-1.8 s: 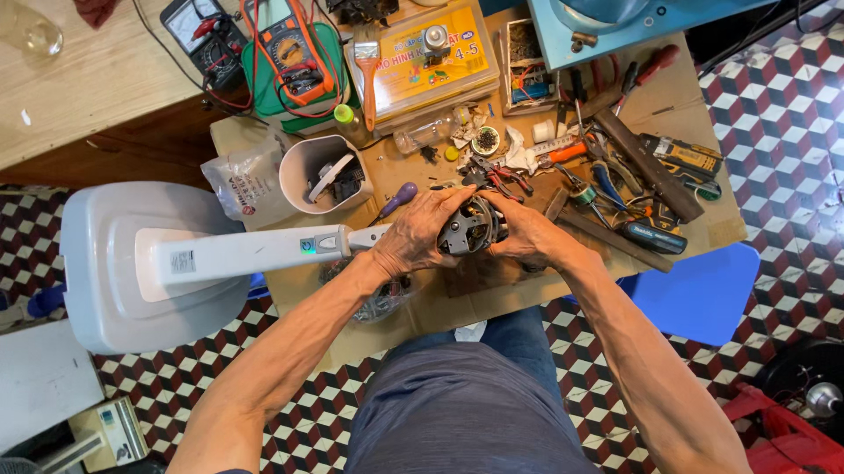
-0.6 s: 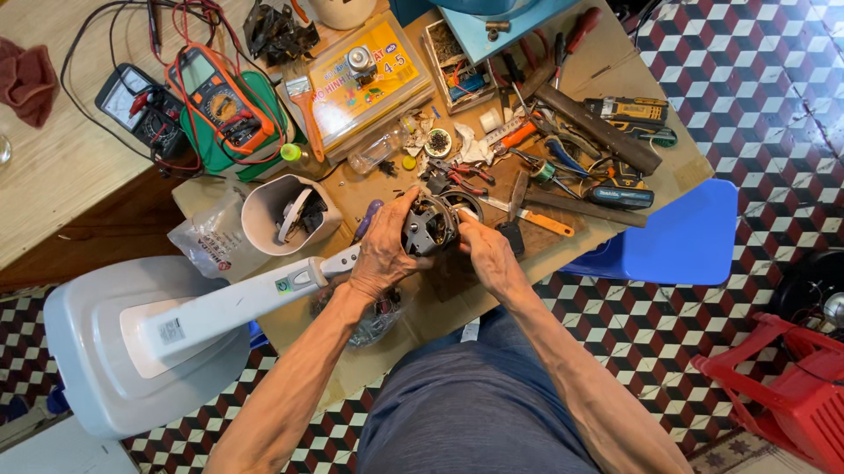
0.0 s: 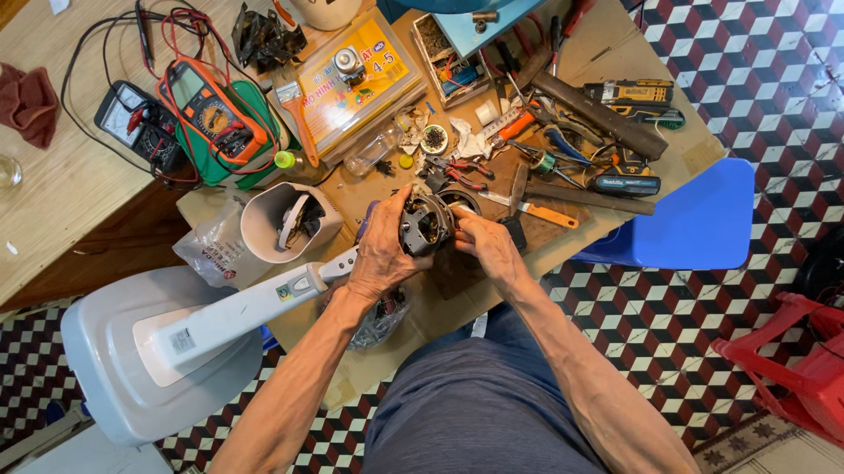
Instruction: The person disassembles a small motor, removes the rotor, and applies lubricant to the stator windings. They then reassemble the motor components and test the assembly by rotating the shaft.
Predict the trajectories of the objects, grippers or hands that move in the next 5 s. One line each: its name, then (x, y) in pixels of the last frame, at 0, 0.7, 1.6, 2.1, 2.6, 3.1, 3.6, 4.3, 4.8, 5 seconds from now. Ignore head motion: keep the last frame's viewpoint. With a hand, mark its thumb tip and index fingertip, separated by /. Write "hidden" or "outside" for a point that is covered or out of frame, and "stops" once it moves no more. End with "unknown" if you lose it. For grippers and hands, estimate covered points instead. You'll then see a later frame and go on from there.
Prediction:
white pedestal fan stand: (198, 334) (198, 334) (198, 334) (198, 334) (198, 334) (195, 327) (191, 332) (193, 339) (190, 359) (181, 365)
gray metal fan motor: (425, 224) (429, 225) (430, 220) (427, 221) (424, 220) (428, 217) (413, 226) (66, 381) outside outside
left hand: (428, 258)/(405, 185) (429, 262)/(418, 185) (431, 255)/(417, 179) (433, 256)/(420, 181) (424, 261)/(391, 183) (390, 278)/(391, 269) (304, 293)/(329, 277) (138, 345)/(160, 319) (88, 375)/(103, 350) (74, 369)/(91, 343)
right hand: (469, 223)/(456, 212) (468, 223)/(461, 208) (455, 248)/(439, 185) (450, 250)/(434, 190) (447, 207)/(441, 203) (436, 205)/(451, 202) (421, 215)/(440, 199) (51, 408)/(52, 332) outside outside

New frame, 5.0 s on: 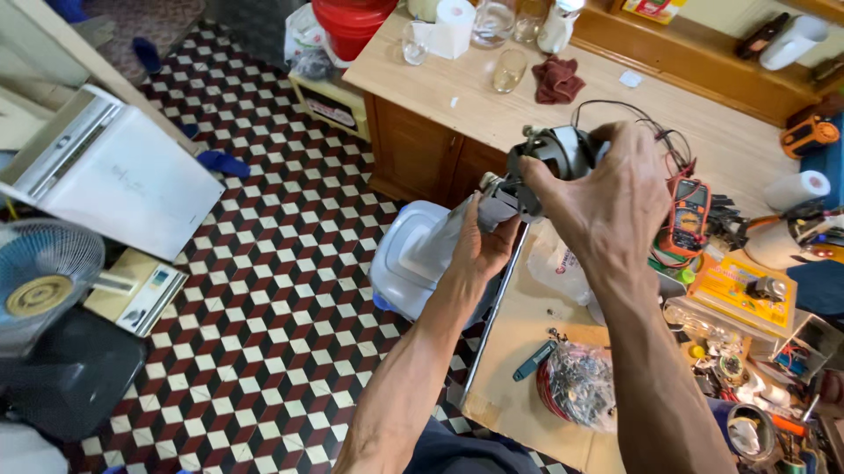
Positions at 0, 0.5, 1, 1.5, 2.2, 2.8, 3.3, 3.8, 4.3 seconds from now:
white pedestal fan stand: (435, 250) (457, 230) (448, 230) (450, 226) (463, 220) (457, 222) (453, 231) (432, 221) (432, 225)
gray metal fan motor: (550, 165) (503, 86) (474, 81) (496, 79) (515, 79) (509, 80) stops
left hand: (479, 193)/(497, 196) (462, 153)/(491, 168) (505, 102)/(444, 52) (505, 105)/(459, 46) (523, 122)/(481, 46) (526, 128)/(474, 47) (528, 121)/(467, 46) (534, 117)/(461, 55) (539, 129)/(467, 61)
right hand: (531, 165)/(598, 149) (475, 76)/(546, 39) (484, 33)/(519, 47) (560, 129)/(566, 132) (565, 137)/(572, 156) (571, 127)/(557, 175) (591, 116)/(574, 156) (595, 107)/(583, 140) (494, 121)/(521, 47)

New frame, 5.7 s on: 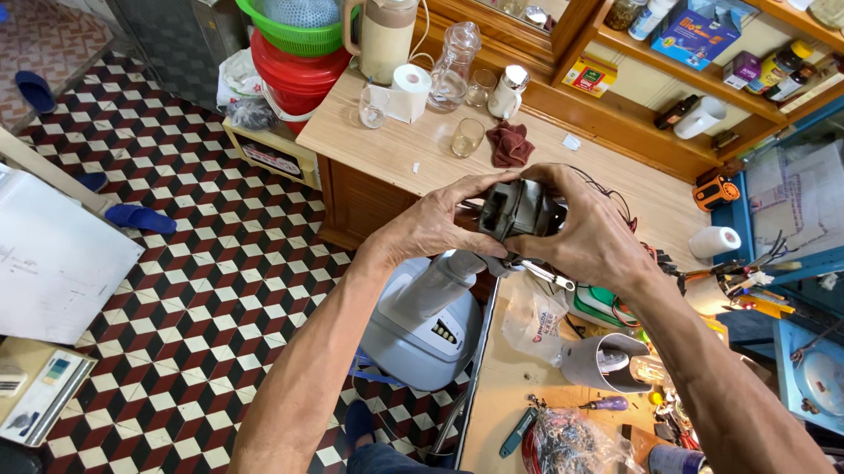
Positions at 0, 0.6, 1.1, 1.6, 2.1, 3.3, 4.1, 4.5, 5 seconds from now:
white pedestal fan stand: (419, 303) (410, 306) (412, 301) (422, 298) (424, 297) (422, 300) (484, 323) stops
gray metal fan motor: (520, 212) (515, 213) (518, 217) (518, 211) (511, 215) (512, 217) (528, 196) stops
left hand: (500, 259)/(517, 172) (501, 267)/(514, 177) (501, 272)/(512, 173) (516, 257)/(521, 165) (501, 257)/(520, 173) (503, 253)/(511, 161) (568, 215)/(492, 155) (566, 217)/(494, 152) (561, 214)/(494, 152)
right hand: (512, 247)/(527, 176) (513, 247)/(529, 178) (512, 253)/(530, 184) (504, 248)/(543, 166) (516, 265)/(547, 189) (514, 275)/(542, 189) (573, 269)/(592, 246) (582, 264)/(587, 272) (581, 264)/(585, 276)

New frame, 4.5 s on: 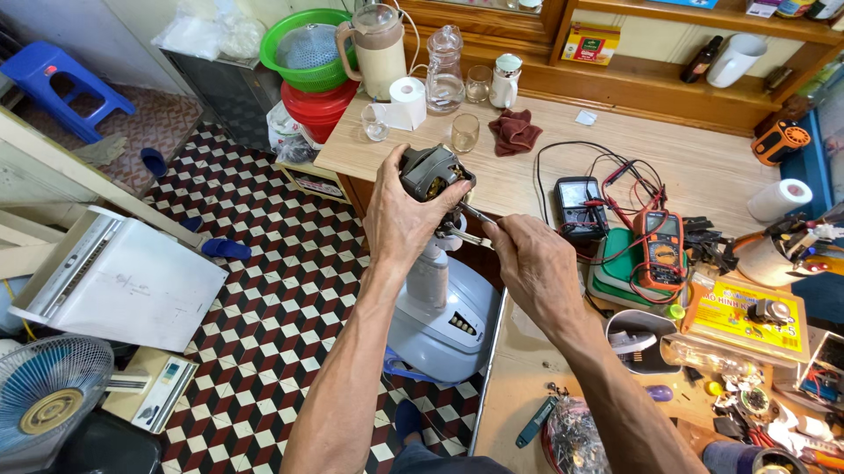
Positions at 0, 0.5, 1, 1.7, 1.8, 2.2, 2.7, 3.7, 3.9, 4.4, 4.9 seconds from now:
white pedestal fan stand: (429, 292) (424, 294) (419, 296) (416, 300) (417, 298) (415, 299) (414, 298) (418, 294) (421, 300) (448, 283) (407, 294)
left hand: (468, 187)/(400, 145) (465, 185)/(400, 145) (465, 184)/(399, 147) (464, 184)/(399, 147) (466, 185)/(400, 149) (466, 184)/(398, 149) (465, 184)/(398, 146) (466, 185)/(401, 147) (469, 186)/(397, 153) (462, 175)/(398, 139) (466, 206)/(380, 149)
right hand: (489, 227)/(501, 234) (488, 227)/(502, 238) (500, 200)/(500, 248) (510, 194)/(500, 250) (499, 206)/(508, 232) (503, 206)/(504, 259) (490, 223)/(502, 231) (490, 225)/(501, 229) (494, 225)/(506, 226) (539, 253)/(570, 226) (414, 165)/(471, 167)

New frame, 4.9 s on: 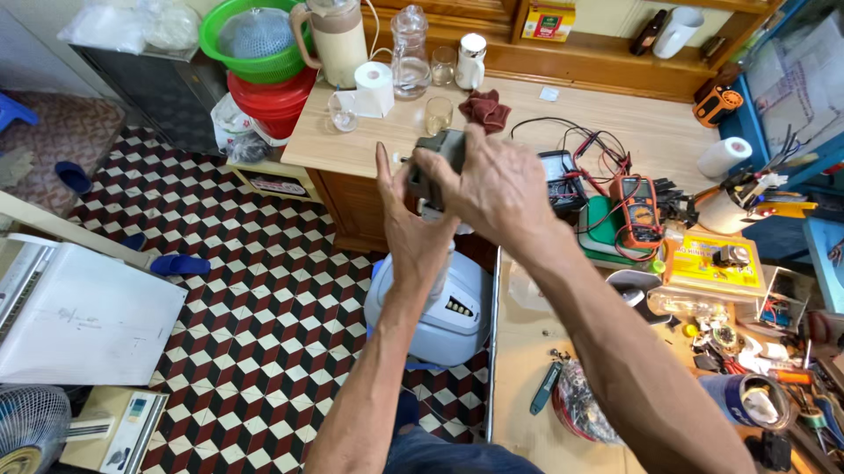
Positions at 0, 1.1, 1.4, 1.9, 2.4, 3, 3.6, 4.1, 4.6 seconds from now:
white pedestal fan stand: (425, 290) (419, 275) (428, 280) (459, 317) (491, 327) (436, 290) (436, 290) (473, 299) (491, 316)
gray metal fan motor: (442, 161) (465, 185) (532, 217) (805, 391) (761, 434) (683, 438) (666, 431) (708, 461) (731, 453)
left hand: (473, 194)/(377, 146) (472, 276)/(436, 241) (486, 297)/(460, 252) (549, 356)/(565, 297) (560, 363)/(594, 337) (511, 366)/(549, 337) (509, 354)/(541, 339) (539, 375)/(578, 358) (562, 386)/(594, 360)
right hand: (419, 159)/(471, 156) (437, 197)/(488, 170) (499, 216)/(564, 191) (814, 372)/outside (781, 428)/(799, 428) (711, 425)/(719, 430) (692, 418)/(701, 427) (737, 454)/(742, 462) (771, 440)/(765, 448)

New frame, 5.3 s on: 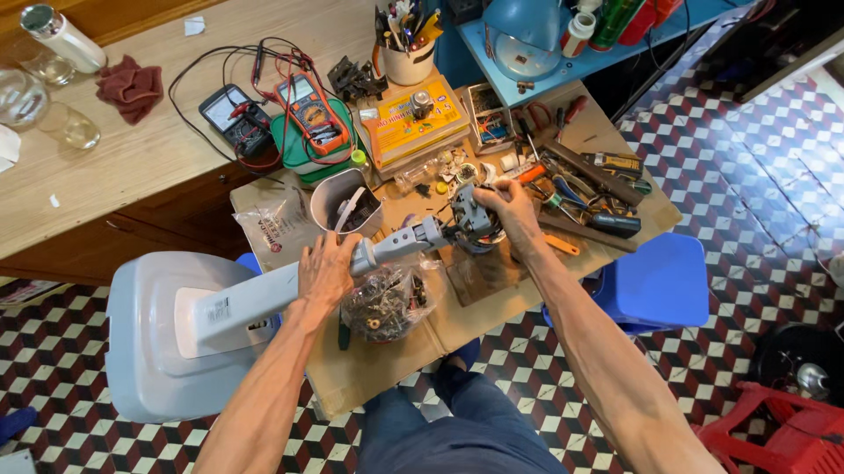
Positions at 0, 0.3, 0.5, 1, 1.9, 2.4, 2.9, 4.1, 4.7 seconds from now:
white pedestal fan stand: (233, 304) (235, 302) (235, 302) (246, 299) stops
gray metal fan motor: (479, 216) (480, 218) (479, 220) (477, 215) (487, 211) (486, 206) (478, 203) (479, 193) (462, 190)
left hand: (362, 275)/(359, 236) (350, 274)/(362, 241) (351, 277)/(363, 242) (435, 262)/(403, 207) (496, 238)/(473, 181) (490, 233)/(472, 176) (487, 229)/(470, 167) (479, 199)/(472, 171) (448, 171)/(448, 177)
right hand: (477, 190)/(484, 186) (483, 200)/(486, 193) (486, 205)/(491, 197) (483, 199)/(488, 194) (486, 200)/(489, 194) (482, 197)/(490, 190) (477, 182)/(485, 188) (478, 210)/(488, 193) (476, 210)/(489, 195)

